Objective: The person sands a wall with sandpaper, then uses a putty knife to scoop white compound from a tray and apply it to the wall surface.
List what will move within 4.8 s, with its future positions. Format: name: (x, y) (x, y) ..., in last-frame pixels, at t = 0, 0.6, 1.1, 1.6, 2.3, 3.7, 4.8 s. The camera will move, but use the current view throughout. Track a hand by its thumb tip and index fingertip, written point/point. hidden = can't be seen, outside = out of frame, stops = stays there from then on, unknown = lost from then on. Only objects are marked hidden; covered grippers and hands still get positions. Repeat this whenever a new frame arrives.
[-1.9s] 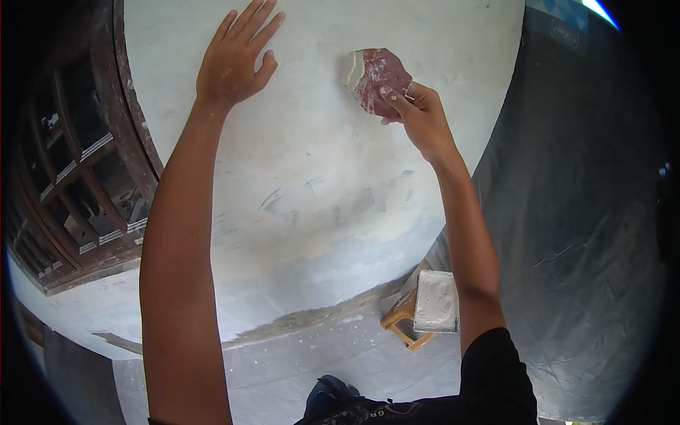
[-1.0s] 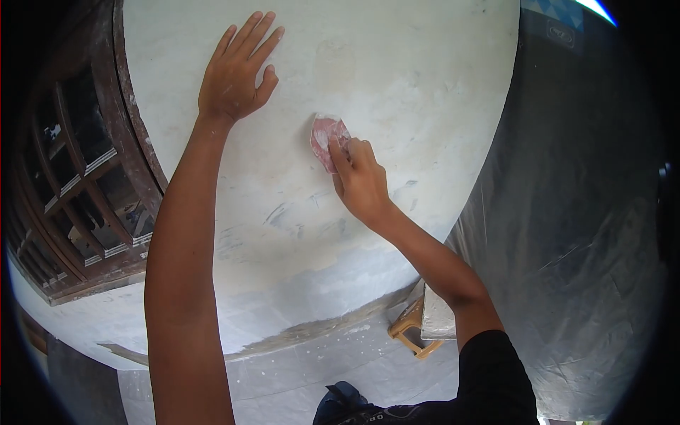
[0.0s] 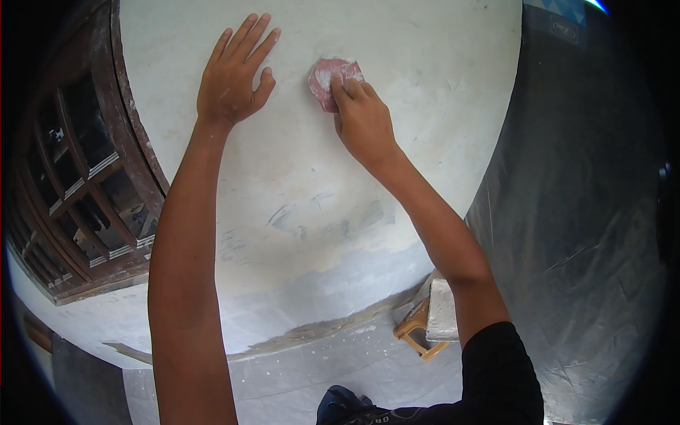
reddish flat putty scraper: (334, 84) (331, 104) (332, 91) (339, 71) (331, 90) (310, 154) (298, 158)
right hand: (344, 107)/(334, 78) (342, 121)/(335, 97) (340, 110)/(335, 87) (345, 94)/(341, 68) (338, 111)/(331, 84) (325, 172)/(322, 136) (312, 169)/(301, 140)

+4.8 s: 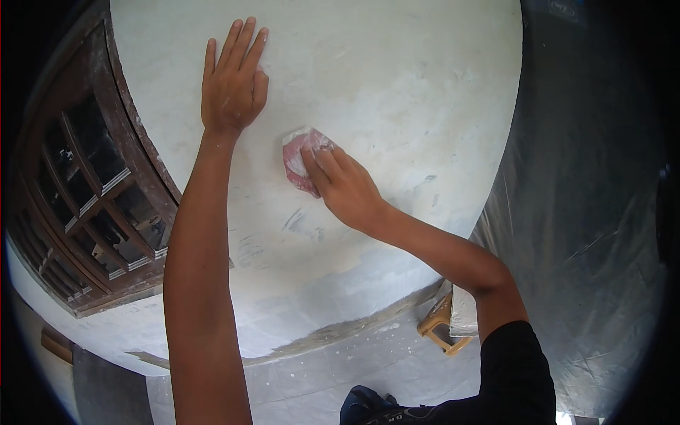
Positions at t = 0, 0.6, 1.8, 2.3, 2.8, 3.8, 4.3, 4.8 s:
reddish flat putty scraper: (308, 160) (327, 131) (350, 62) (356, 134) (380, 159) (297, 74) (293, 166) (295, 122)
right hand: (324, 170)/(310, 143) (341, 152)/(330, 119) (359, 95)/(358, 62) (354, 153)/(346, 139) (378, 178)/(375, 180) (318, 104)/(304, 71) (309, 189)/(299, 154) (310, 151)/(307, 115)

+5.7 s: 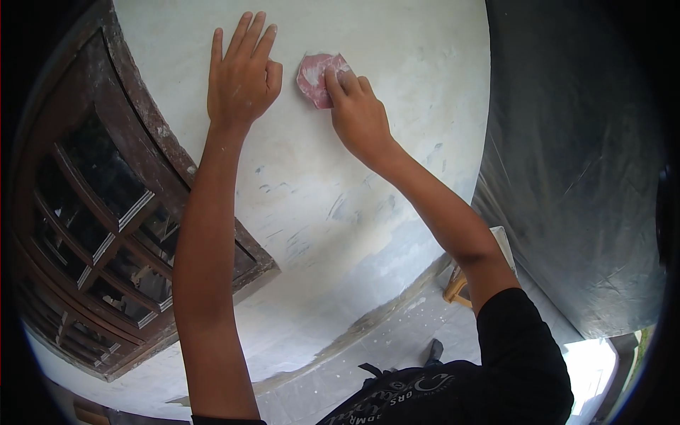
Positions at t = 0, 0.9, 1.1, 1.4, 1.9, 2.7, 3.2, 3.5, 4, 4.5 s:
reddish flat putty scraper: (322, 80) (339, 76) (335, 78) (335, 117) (391, 68) (327, 121) (331, 88) (343, 55) (331, 87) (327, 98)
right hand: (340, 104)/(330, 73) (351, 103)/(346, 69) (349, 105)/(343, 74) (352, 135)/(344, 100) (393, 79)/(393, 88) (341, 141)/(338, 115) (346, 110)/(342, 86) (354, 86)/(352, 56) (348, 115)/(343, 81) (346, 123)/(339, 90)

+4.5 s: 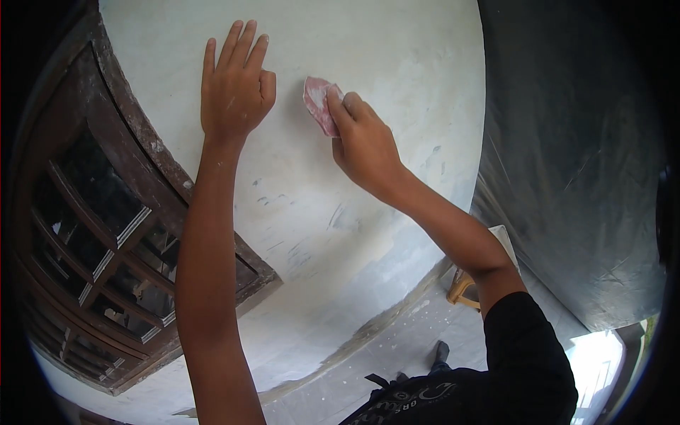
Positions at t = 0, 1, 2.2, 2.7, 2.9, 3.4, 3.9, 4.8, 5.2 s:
reddish flat putty scraper: (323, 106) (335, 151) (327, 110) (325, 139) (345, 62) (346, 58) (367, 65) (377, 144) (462, 164)
left hand: (256, 66)/(262, 37) (252, 67)/(262, 36) (254, 67)/(262, 37) (254, 66)/(262, 36) (254, 66)/(261, 37) (253, 67)/(262, 36) (252, 67)/(262, 36) (252, 67)/(263, 37) (369, 120)/(369, 89)
right hand: (343, 131)/(335, 98) (356, 162)/(343, 125) (349, 134)/(334, 95) (350, 155)/(333, 119) (362, 91)/(355, 59) (364, 88)/(360, 54) (382, 95)/(378, 62) (384, 167)/(377, 147) (463, 180)/(457, 175)

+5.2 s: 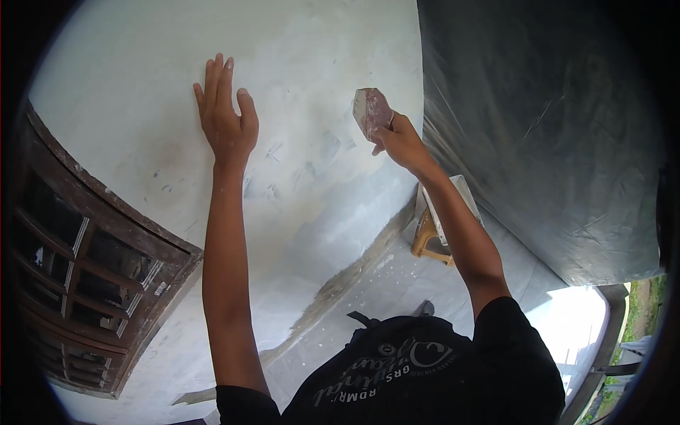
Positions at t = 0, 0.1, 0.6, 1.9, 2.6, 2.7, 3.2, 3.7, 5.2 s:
reddish flat putty scraper: (373, 114) (394, 115) (477, 145) (438, 205) (424, 216) (422, 218) (430, 231) (442, 224) (440, 213)
left hand: (239, 90)/(234, 60) (292, 97)/(286, 68) (426, 136)/(421, 118) (427, 185)/(427, 183) (423, 197)/(424, 195) (423, 195)/(425, 194) (424, 197)/(426, 196) (422, 199)/(424, 197) (419, 202)/(421, 201)
right hand: (373, 131)/(370, 126) (396, 130)/(393, 126) (478, 154)/(476, 155) (435, 210)/(437, 207) (421, 222)/(424, 217) (420, 224)/(423, 219) (428, 231)/(426, 230) (444, 232)/(444, 231) (439, 220)/(439, 220)

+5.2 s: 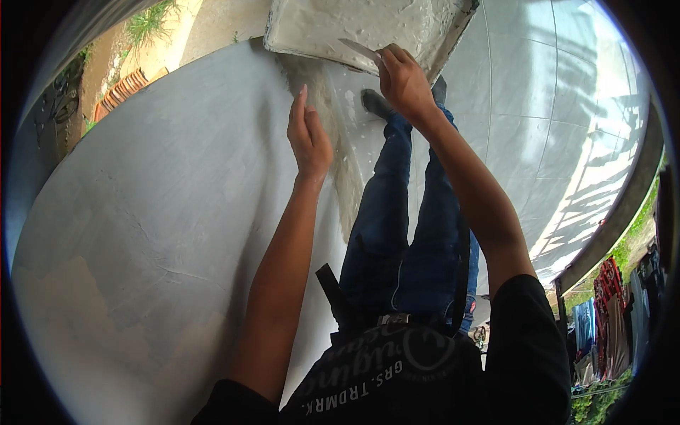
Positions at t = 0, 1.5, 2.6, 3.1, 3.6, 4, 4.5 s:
reddish flat putty scraper: (362, 51) (364, 50) (419, 20) (469, 16) (573, 276) outside hidden
right hand: (378, 69)/(375, 65) (382, 50)/(373, 33) (431, 32)/(424, 25) (497, 45)/(481, 24) (581, 274)/(591, 254) outside unknown

